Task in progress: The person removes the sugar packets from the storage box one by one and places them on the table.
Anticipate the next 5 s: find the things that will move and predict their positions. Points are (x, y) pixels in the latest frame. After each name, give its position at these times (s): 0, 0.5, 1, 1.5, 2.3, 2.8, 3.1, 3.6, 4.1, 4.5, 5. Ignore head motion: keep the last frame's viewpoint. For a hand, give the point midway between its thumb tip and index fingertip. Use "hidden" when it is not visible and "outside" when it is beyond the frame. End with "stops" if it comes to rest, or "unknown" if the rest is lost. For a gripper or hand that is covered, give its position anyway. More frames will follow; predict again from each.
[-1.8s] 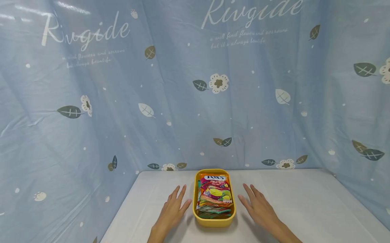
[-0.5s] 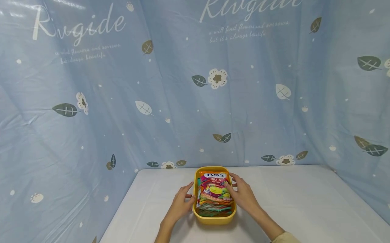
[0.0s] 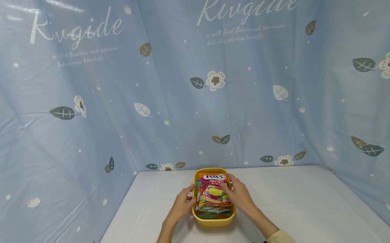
right hand: (223, 181) (219, 182) (216, 184) (214, 186) (214, 185) (217, 182) (216, 183) (216, 183) (216, 183) (216, 181) (218, 179)

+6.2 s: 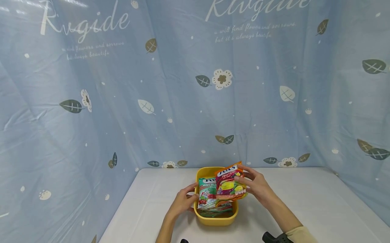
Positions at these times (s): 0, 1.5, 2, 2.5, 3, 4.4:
red and orange Fox's Fruits candy packets: (230, 183) (252, 178) (253, 180) (249, 183) (247, 184) (250, 190)
right hand: (236, 172) (260, 167) (260, 170) (255, 173) (252, 175) (258, 182)

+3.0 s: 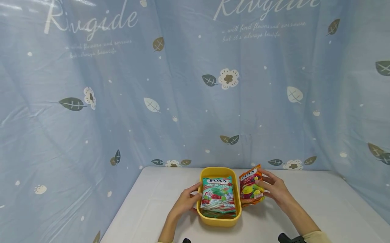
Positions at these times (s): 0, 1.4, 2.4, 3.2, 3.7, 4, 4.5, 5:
red and orange Fox's Fruits candy packets: (251, 186) (254, 191) stops
right hand: (257, 176) (263, 184) (261, 193) stops

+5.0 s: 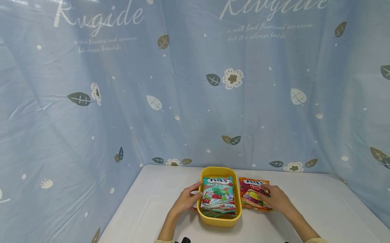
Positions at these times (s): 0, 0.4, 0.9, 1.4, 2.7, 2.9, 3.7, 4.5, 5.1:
right hand: (259, 193) (253, 190) (245, 190) (233, 188) (216, 193) (216, 194) (217, 192) (218, 185) (221, 183)

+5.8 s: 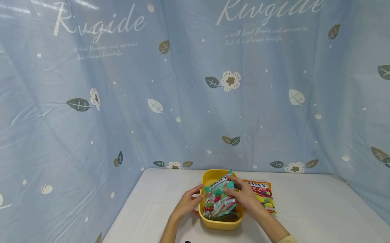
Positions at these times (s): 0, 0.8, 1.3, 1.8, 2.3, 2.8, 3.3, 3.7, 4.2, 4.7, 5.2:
teal Fox's Mint Blossom candy packets: (221, 196) (233, 194) (239, 191) (245, 190) (239, 198) (238, 198) (241, 197) (249, 190) (266, 185) (280, 187) (288, 194)
right hand: (226, 184) (236, 180) (243, 179) (248, 177) (251, 177) (241, 180) (241, 184) (251, 176) (271, 172) (285, 174) (293, 180)

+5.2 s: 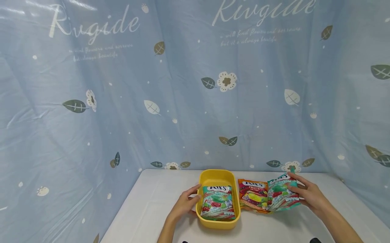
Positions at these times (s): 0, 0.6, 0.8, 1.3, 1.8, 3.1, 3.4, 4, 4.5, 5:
teal Fox's Mint Blossom candy packets: (284, 193) (286, 197) (287, 199) (288, 202) stops
right hand: (289, 179) (291, 184) (291, 189) (292, 193) (295, 196) (274, 188) (264, 186) (239, 185) (222, 189) (213, 198)

